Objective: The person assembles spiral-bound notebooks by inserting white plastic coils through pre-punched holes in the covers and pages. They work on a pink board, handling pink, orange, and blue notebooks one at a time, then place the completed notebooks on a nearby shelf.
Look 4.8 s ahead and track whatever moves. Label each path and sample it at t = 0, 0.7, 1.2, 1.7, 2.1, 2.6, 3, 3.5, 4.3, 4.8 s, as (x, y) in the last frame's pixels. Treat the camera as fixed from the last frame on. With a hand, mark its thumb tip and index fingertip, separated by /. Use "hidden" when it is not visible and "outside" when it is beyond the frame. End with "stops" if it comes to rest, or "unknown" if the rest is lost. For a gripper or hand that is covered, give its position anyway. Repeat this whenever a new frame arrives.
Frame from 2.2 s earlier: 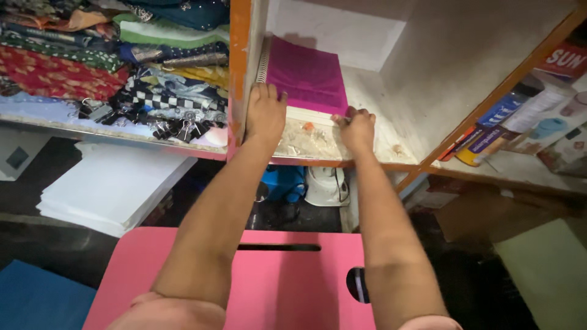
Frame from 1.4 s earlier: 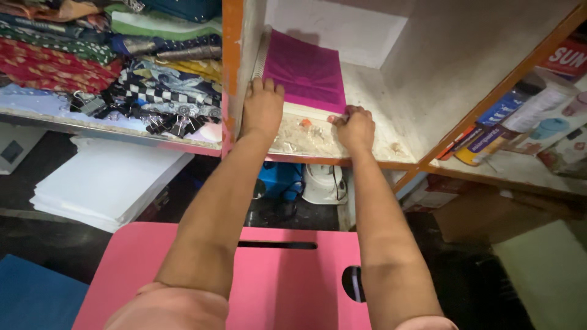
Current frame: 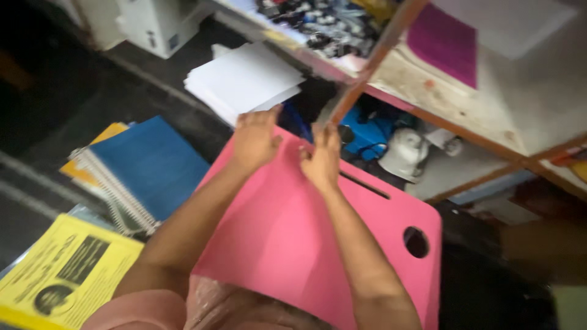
blue spiral notebook: (150, 169) (145, 181) (150, 183) (140, 151) (206, 101) (301, 189) (292, 209) (286, 205) stops
left hand: (280, 138)/(277, 105) (144, 192)/(101, 189) (112, 189)/(93, 194) (103, 140)/(90, 129) (158, 93)/(144, 56) (312, 139)/(313, 134) (327, 167)/(333, 155) (361, 164)/(362, 159) (367, 171)/(374, 163) (368, 169)/(367, 165)
right hand: (302, 147)/(319, 120) (160, 181)/(157, 167) (157, 190)/(157, 178) (173, 167)/(168, 151) (261, 128)/(269, 107) (354, 212)/(378, 203) (367, 183)/(377, 175) (362, 171)/(361, 169) (359, 177)/(362, 169) (356, 182)/(361, 172)

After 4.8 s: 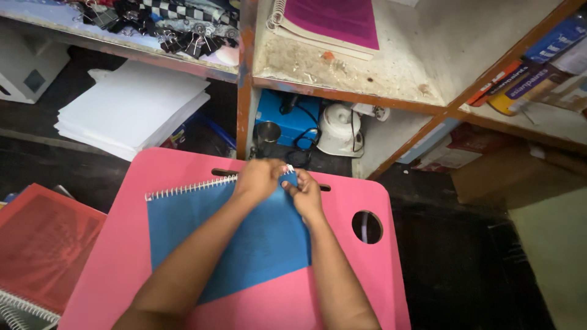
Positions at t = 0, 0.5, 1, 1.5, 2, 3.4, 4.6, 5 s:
blue spiral notebook: (229, 237) (234, 237) (234, 239) (234, 241) (234, 240) (233, 241) (243, 239) (245, 236)
left hand: (285, 170)/(284, 165) (284, 173)/(286, 167) (280, 186)/(280, 173) (278, 180)/(277, 173) (288, 176)/(289, 170) (285, 193)/(282, 175) (235, 180)/(229, 180) (224, 184)/(219, 179)
right hand: (283, 185)/(284, 172) (285, 187)/(284, 176) (288, 185)/(285, 180) (287, 186)/(285, 179) (288, 186)/(285, 178) (294, 186)/(293, 184) (302, 182)/(299, 179) (303, 182)/(301, 177)

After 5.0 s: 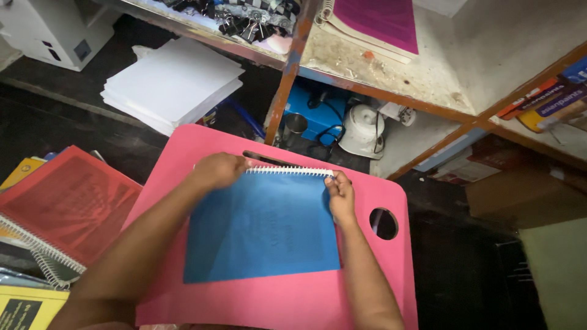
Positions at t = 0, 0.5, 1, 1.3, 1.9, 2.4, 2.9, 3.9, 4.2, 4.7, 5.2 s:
blue spiral notebook: (263, 223) (264, 221) (258, 218) (259, 218) (260, 225) (261, 225) (263, 228) (259, 231) (259, 230) (261, 230) (248, 217)
left hand: (251, 170)/(246, 164) (238, 176)/(227, 161) (216, 168)/(212, 159) (214, 170)/(209, 151) (217, 169)/(222, 166) (215, 165)/(218, 175) (217, 166)/(220, 170) (218, 168)/(219, 175) (219, 169)/(220, 174) (220, 170)/(222, 173) (199, 158)/(202, 161)
right hand: (326, 179)/(324, 175) (328, 179)/(326, 173) (295, 171)/(300, 152) (230, 168)/(229, 157) (233, 170)/(232, 156) (238, 172)/(237, 158) (249, 173)/(251, 164) (245, 173)/(249, 167) (235, 168)/(237, 163) (228, 169)/(232, 159) (296, 180)/(295, 173)

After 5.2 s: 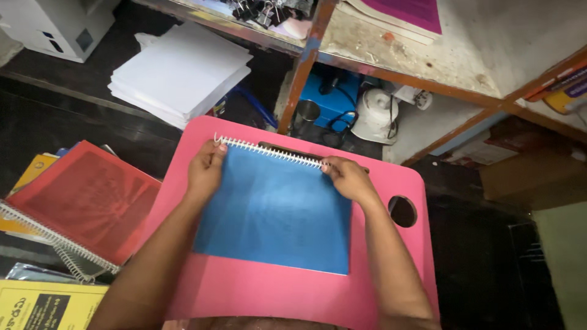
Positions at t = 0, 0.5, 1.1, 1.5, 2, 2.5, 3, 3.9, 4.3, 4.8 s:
blue spiral notebook: (275, 206) (274, 210) (276, 210) (278, 215) (278, 215) (280, 217) (280, 217) (283, 222) (284, 221) (282, 217)
left hand: (224, 147)/(227, 149) (226, 147)/(230, 152) (232, 150)/(236, 157) (239, 161)/(240, 149) (240, 161)/(238, 149) (242, 163)/(241, 153) (243, 162)/(243, 154) (240, 161)/(243, 161) (238, 159)/(240, 156) (236, 155)/(237, 152)
right hand: (323, 168)/(321, 161) (307, 168)/(306, 161) (289, 168)/(289, 155) (280, 165)/(279, 153) (268, 161)/(266, 146) (266, 156)/(262, 150) (257, 148)/(261, 147) (252, 152)/(251, 149) (246, 155)/(247, 142) (252, 158)/(260, 133)

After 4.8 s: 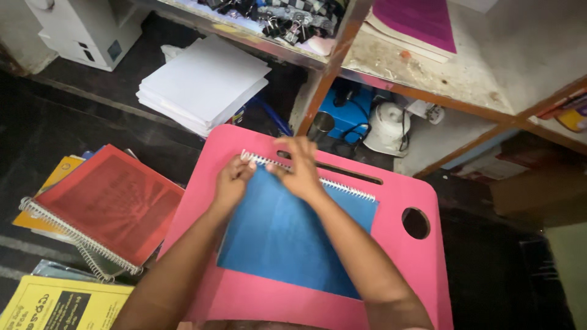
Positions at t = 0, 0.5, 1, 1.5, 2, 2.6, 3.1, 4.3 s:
blue spiral notebook: (297, 227) (292, 206) (295, 216) (293, 218) (294, 218) (295, 217) (294, 217) (303, 216)
left hand: (254, 166)/(254, 163) (233, 151)/(231, 165) (355, 172)/(359, 157) (358, 173)/(360, 162) (352, 181)/(348, 165) (319, 166)/(313, 164) (292, 163)/(288, 161) (266, 173)/(262, 161)
right hand: (270, 169)/(278, 145) (351, 181)/(351, 170) (349, 184)/(355, 167) (358, 179)/(354, 172) (360, 178)/(357, 171) (361, 179)/(361, 170) (363, 180)/(364, 170) (368, 175)/(369, 166)

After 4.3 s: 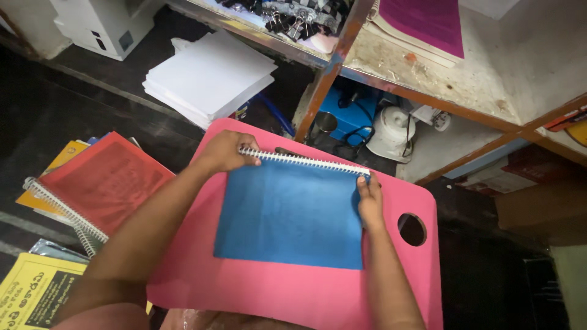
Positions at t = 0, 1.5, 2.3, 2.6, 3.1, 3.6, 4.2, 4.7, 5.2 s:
left hand: (258, 165)/(255, 153) (258, 158)/(259, 153) (260, 159)/(261, 152) (262, 158)/(263, 153) (260, 156)/(260, 153) (262, 158)/(263, 155) (263, 156)/(261, 159) (256, 152)/(254, 156) (231, 137)/(204, 127)
right hand: (361, 175)/(363, 166) (268, 155)/(273, 140) (269, 152)/(265, 145) (268, 157)/(270, 146) (280, 164)/(287, 152) (271, 159)/(275, 151) (288, 158)/(282, 154) (288, 167)/(303, 143) (347, 180)/(347, 175)

